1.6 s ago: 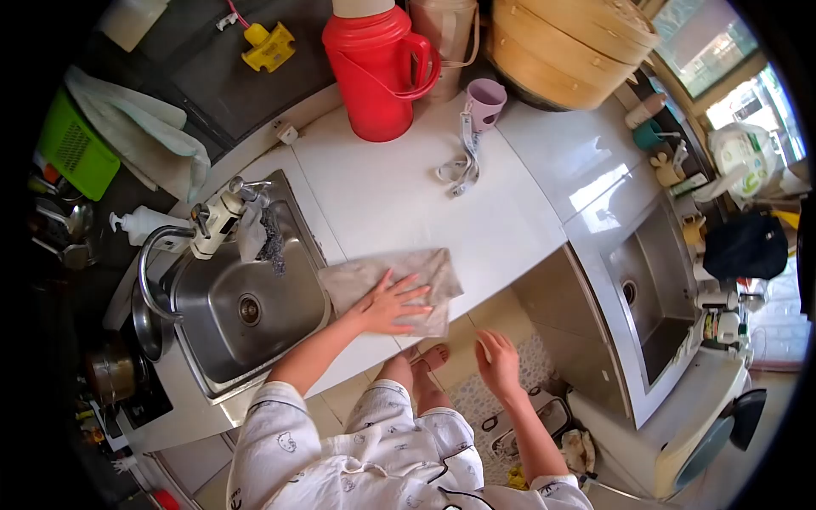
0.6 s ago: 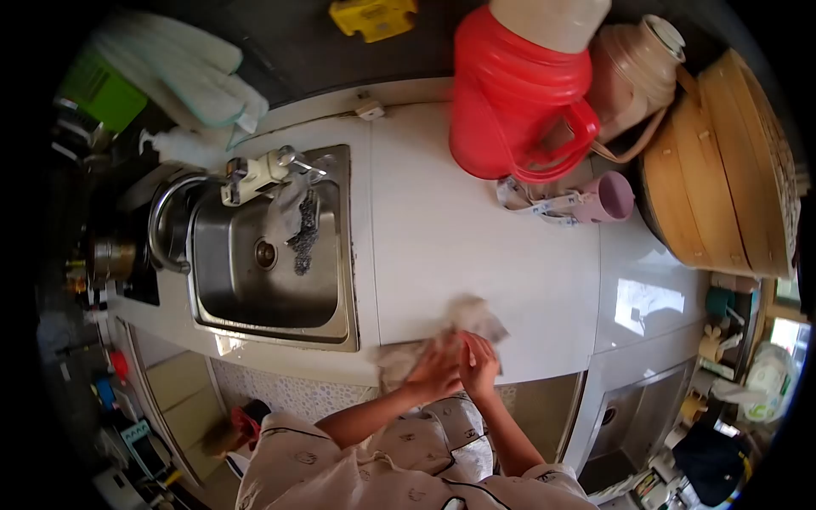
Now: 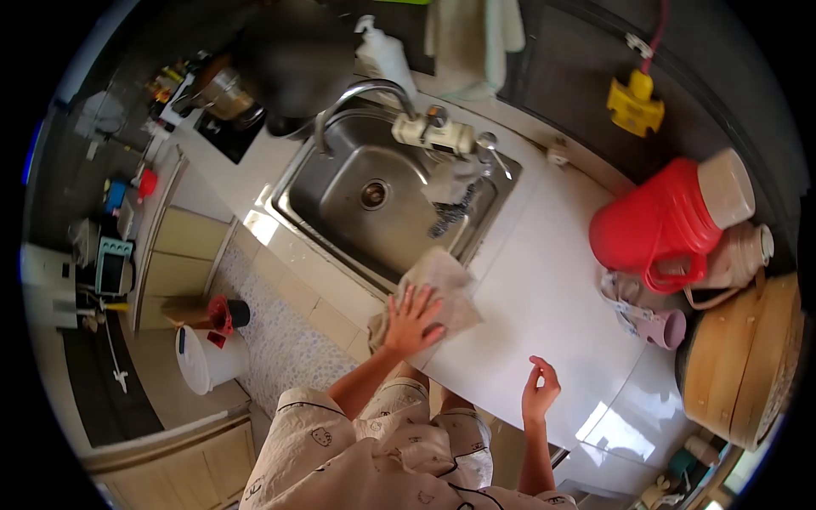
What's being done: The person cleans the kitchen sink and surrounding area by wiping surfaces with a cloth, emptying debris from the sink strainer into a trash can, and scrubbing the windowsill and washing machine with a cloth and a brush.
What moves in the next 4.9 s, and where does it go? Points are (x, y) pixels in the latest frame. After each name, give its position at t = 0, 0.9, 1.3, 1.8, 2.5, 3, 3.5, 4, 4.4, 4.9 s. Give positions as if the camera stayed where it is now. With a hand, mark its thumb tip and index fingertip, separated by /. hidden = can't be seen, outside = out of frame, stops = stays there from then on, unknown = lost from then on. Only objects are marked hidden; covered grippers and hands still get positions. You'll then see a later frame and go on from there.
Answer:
beige wiping cloth: (427, 301) (268, 196) (268, 186) (302, 114) (340, 98) (278, 125) (257, 201) (379, 291) (481, 273) (513, 225)
round stainless steel bowl: (292, 117) (292, 117) (303, 112) (358, 205) (372, 196) stops
left hand: (440, 329)/(439, 299) (268, 206)/(268, 187) (285, 176)/(270, 167) (316, 104)/(296, 93) (350, 95)/(351, 79) (280, 124)/(277, 109) (266, 210)/(262, 194) (389, 318)/(390, 285) (484, 267)/(475, 235) (511, 217)/(508, 186)
right hand: (539, 368)/(535, 360) (290, 213)/(296, 196) (308, 131)/(321, 134) (365, 236)/(376, 235) (319, 115)/(327, 100) (270, 148)/(273, 125) (257, 236)/(258, 214) (378, 330)/(391, 313) (477, 280)/(498, 267) (504, 227)/(521, 212)

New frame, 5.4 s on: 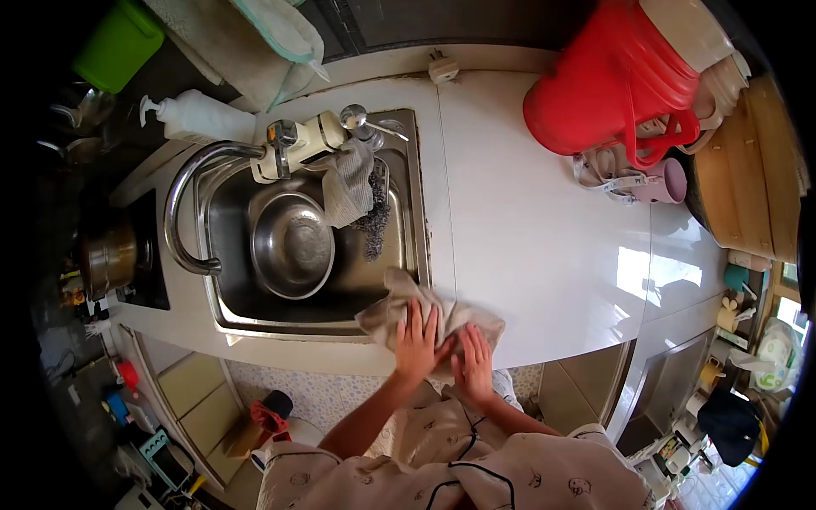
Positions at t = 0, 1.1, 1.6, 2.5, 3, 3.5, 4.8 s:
beige wiping cloth: (428, 324) (529, 224) (453, 336) (353, 352) (445, 268) (464, 301) (464, 301)
small crumpled scrubbing rag: hidden hidden (637, 457) (637, 457) (637, 457) (637, 457) (630, 392)
left hand: (450, 337)/(433, 307) (554, 237)/(549, 200) (458, 363)/(457, 336) (368, 363)/(350, 339) (449, 263)/(403, 266) (586, 424)/(602, 417) (658, 381)/(663, 378)
right hand: (453, 357)/(463, 331) (552, 265)/(565, 246) (471, 372)/(482, 356) (395, 428)/(398, 419) (487, 465)/(489, 458) (599, 471)/(606, 470) (628, 392)/(630, 392)

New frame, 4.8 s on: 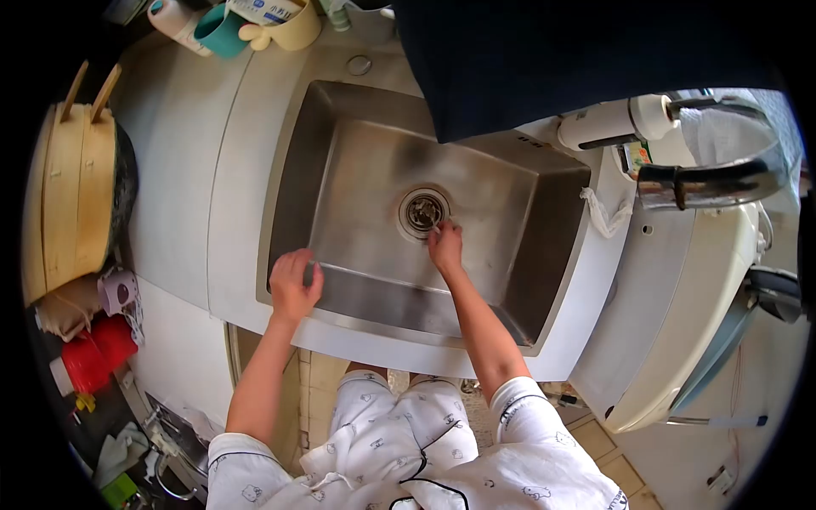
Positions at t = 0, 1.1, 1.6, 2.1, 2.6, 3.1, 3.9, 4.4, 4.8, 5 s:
small crumpled scrubbing rag: (439, 227) hidden (612, 165) (492, 199) (492, 193) (507, 221) (465, 289) (406, 271) (472, 276) (397, 277)
right hand: (435, 231)/(444, 222) (640, 154)/(632, 162) (601, 157)/(609, 154) (495, 185)/(484, 184) (477, 200)/(483, 187) (506, 231)/(505, 214) (477, 291)/(472, 288) (411, 271)/(402, 264) (475, 284)/(468, 282) (405, 281)/(397, 279)

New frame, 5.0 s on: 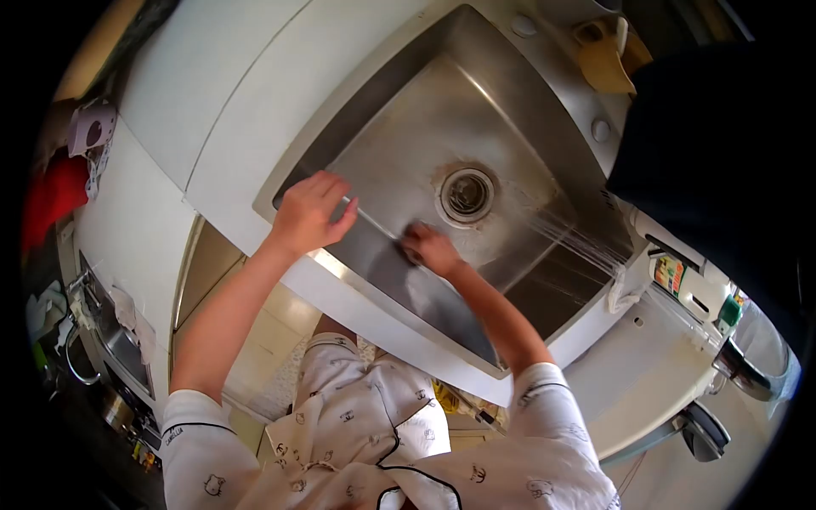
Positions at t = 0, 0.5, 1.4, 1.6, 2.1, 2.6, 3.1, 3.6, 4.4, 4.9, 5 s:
small crumpled scrubbing rag: (409, 245) (424, 240) (408, 127) (428, 145) (464, 82) (489, 100) (535, 229) (534, 227) (472, 148) (467, 88) (448, 66)
right hand: (415, 252)/(408, 246) (430, 262)/(410, 245) (403, 136)/(400, 129) (426, 160)/(421, 150) (434, 96)/(433, 87) (487, 123)/(491, 110) (547, 226)/(537, 215) (540, 213)/(536, 219) (465, 149)/(475, 139) (463, 94)/(475, 81) (445, 70)/(448, 59)

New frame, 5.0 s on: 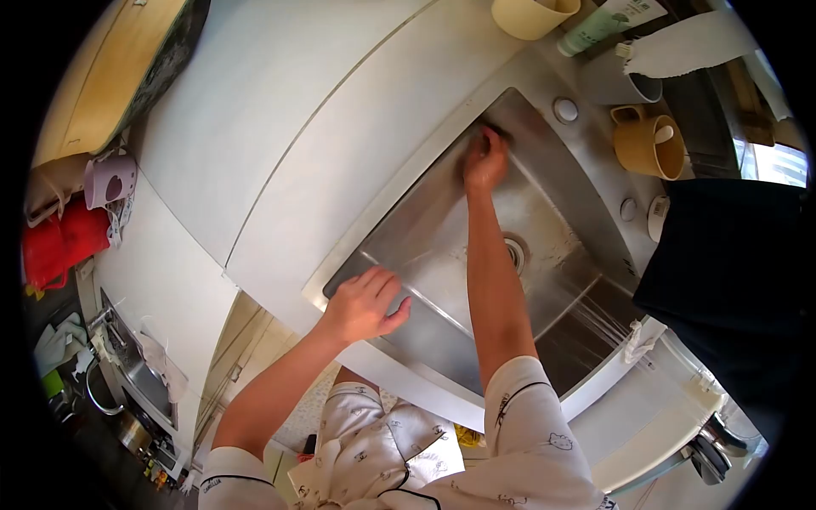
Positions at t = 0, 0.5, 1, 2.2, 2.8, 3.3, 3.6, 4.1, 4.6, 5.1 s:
small crumpled scrubbing rag: (482, 138) (422, 239) (433, 283) (463, 274) (587, 273) (552, 302) (488, 318) (492, 348) (475, 336) (397, 245)
right hand: (479, 142)/(482, 131) (430, 247)/(423, 238) (445, 290)/(434, 285) (460, 289)/(453, 280) (582, 278)/(593, 267) (550, 297)/(558, 286) (489, 331)/(486, 323) (484, 355)/(490, 359) (480, 344)/(472, 336) (391, 256)/(388, 249)

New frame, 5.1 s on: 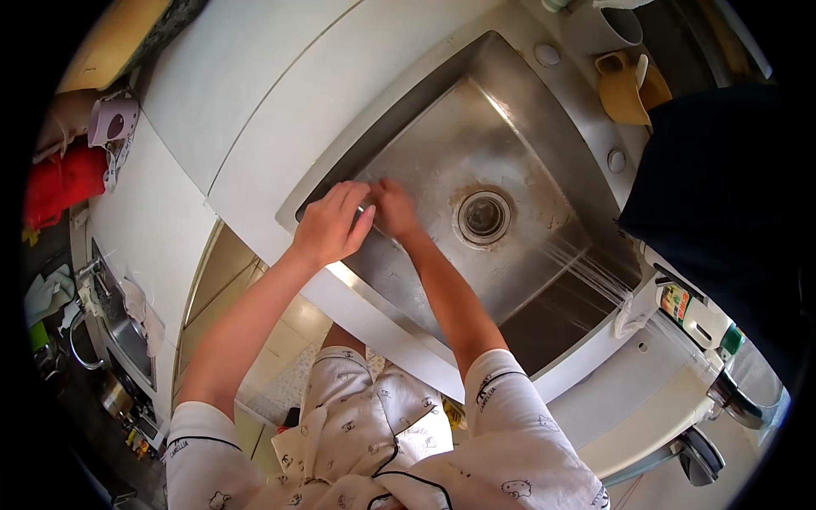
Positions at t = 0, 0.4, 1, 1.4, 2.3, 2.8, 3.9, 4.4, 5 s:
small crumpled scrubbing rag: (381, 190) (525, 216) (458, 151) (437, 100) (378, 155) (447, 73) (572, 301) (512, 350) (551, 154)
left hand: (368, 208)/(365, 191) (370, 212)/(367, 193) (371, 218)/(370, 193) (374, 219)/(367, 194) (360, 221)/(353, 182) (354, 216)/(348, 178) (358, 209)/(357, 178) (362, 209)/(358, 181) (368, 214)/(367, 184)
right hand: (374, 200)/(372, 193) (525, 221)/(534, 206) (461, 156)/(457, 139) (428, 104)/(448, 87) (375, 148)/(374, 149) (433, 76)/(432, 77) (560, 307)/(562, 304) (512, 353)/(514, 354) (555, 149)/(556, 151)

